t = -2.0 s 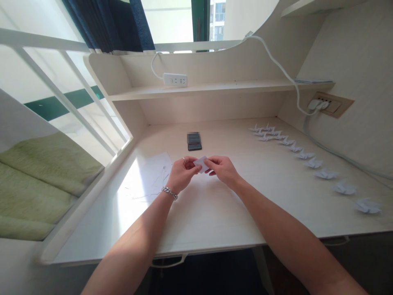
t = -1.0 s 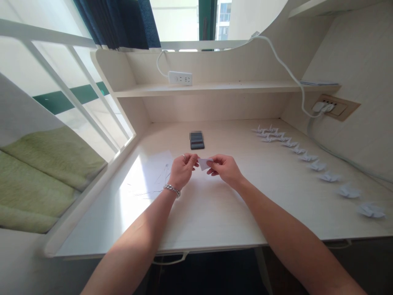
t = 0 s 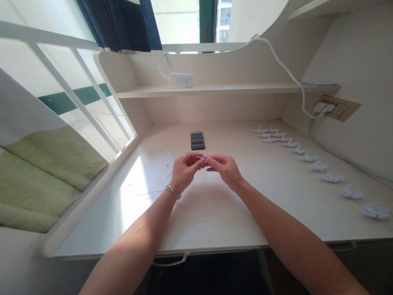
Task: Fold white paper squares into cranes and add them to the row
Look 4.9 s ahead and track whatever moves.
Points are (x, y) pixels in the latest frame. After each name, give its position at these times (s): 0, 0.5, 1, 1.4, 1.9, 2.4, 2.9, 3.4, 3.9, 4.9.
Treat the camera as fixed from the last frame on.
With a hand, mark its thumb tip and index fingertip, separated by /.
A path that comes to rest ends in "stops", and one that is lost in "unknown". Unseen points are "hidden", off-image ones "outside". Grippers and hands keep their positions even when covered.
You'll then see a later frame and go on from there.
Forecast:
white folded paper square: (203, 159) (204, 162) (206, 162) (204, 159) (207, 161) (203, 167) stops
right hand: (207, 159)/(202, 160) (205, 162)/(202, 162) (206, 159)/(203, 163) (209, 158)/(204, 159) (212, 155)/(209, 154) (209, 160)/(206, 160) (208, 163)/(205, 161) (208, 162)/(205, 162) (209, 161)/(208, 162) (207, 165)/(203, 160)

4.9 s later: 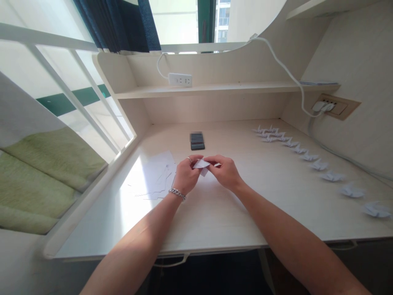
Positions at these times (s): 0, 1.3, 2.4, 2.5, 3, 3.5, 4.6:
left hand: (204, 166)/(203, 158) (208, 165)/(206, 157) (210, 166)/(208, 158) (211, 168)/(208, 157) (209, 164)/(207, 159) (206, 167)/(207, 160) (209, 163)/(205, 166)

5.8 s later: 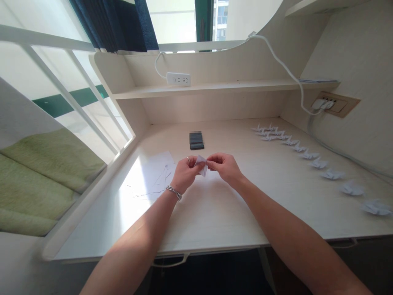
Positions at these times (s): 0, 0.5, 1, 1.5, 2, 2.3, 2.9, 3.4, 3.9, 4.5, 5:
white folded paper square: (202, 165) (202, 165) (206, 160) (208, 162) (205, 161) (204, 161) (204, 162) (206, 162) (204, 163) (206, 167) (209, 171)
left hand: (207, 163)/(204, 165) (207, 163)/(204, 164) (202, 158)/(205, 158) (205, 160)/(207, 159) (205, 159)/(205, 161) (205, 159)/(204, 162) (205, 158)/(203, 163) (206, 161)/(204, 160) (207, 163)/(204, 163) (209, 167)/(204, 169) (209, 171)/(207, 172)
right hand: (205, 162)/(206, 162) (204, 164)/(206, 162) (207, 159)/(208, 158) (206, 161)/(208, 161) (206, 160)/(205, 162) (205, 159)/(203, 162) (205, 158)/(203, 161) (205, 158)/(204, 160) (205, 159)/(203, 162) (203, 164)/(203, 164) (210, 153)/(208, 157)

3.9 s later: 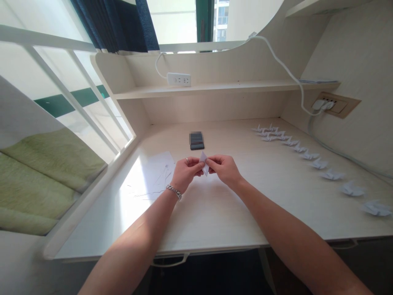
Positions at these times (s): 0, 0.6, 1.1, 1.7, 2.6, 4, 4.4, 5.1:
white folded paper square: (204, 163) (206, 167) (209, 171) (206, 164) (212, 157) (209, 159) (212, 158) (206, 169)
left hand: (207, 163)/(204, 163) (209, 167)/(204, 169) (209, 171)/(207, 172) (208, 164)/(204, 160) (216, 175)/(212, 170) (214, 164)/(210, 171) (216, 174)/(212, 177) (203, 166)/(203, 164)
right hand: (205, 160)/(203, 162) (203, 164)/(203, 164) (210, 154)/(208, 157) (205, 161)/(204, 161) (210, 155)/(211, 155) (207, 158)/(207, 158) (209, 155)/(210, 156) (207, 162)/(205, 163)

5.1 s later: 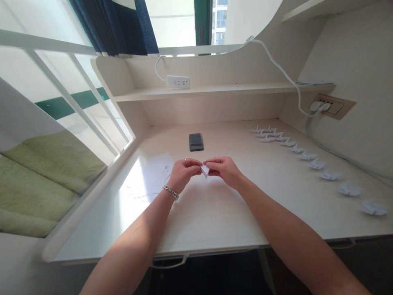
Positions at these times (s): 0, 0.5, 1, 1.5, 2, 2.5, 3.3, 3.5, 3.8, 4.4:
white folded paper square: (205, 170) (203, 166) (202, 164) (202, 160) (202, 160) (201, 163) (208, 169) (208, 164) (207, 164) (200, 163)
left hand: (202, 167)/(202, 165) (203, 162)/(199, 161) (202, 162)/(200, 167) (201, 162)/(200, 168) (203, 161)/(201, 166) (202, 160)/(199, 166) (203, 168)/(202, 174) (200, 165)/(199, 171) (203, 164)/(202, 167) (199, 158)/(195, 162)
right hand: (206, 163)/(204, 164) (202, 164)/(205, 165) (201, 165)/(204, 170) (199, 172)/(200, 176) (200, 170)/(202, 174) (200, 167)/(203, 172) (206, 162)/(206, 166) (210, 158)/(210, 162) (208, 158)/(208, 162) (202, 163)/(203, 164)

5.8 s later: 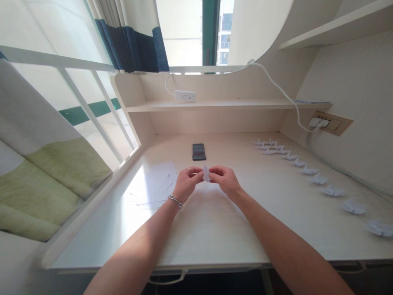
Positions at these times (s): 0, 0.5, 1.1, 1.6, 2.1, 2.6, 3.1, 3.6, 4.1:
white folded paper square: (206, 174) (206, 175) (207, 175) (209, 178) (209, 178) (210, 181) (212, 183) (205, 178) (205, 182)
left hand: (206, 173)/(204, 173) (205, 176)/(205, 174) (209, 176)/(205, 175) (209, 179)/(207, 172) (209, 179)/(208, 170) (210, 182)/(208, 169) (213, 184)/(210, 173) (208, 175)/(204, 170) (206, 174)/(203, 177)
right hand: (208, 175)/(206, 173) (206, 174)/(207, 174) (206, 172)/(207, 172) (207, 171)/(208, 170) (208, 171)/(209, 170) (208, 171)/(211, 170) (207, 173)/(212, 172) (203, 178)/(206, 178) (204, 178)/(207, 184)

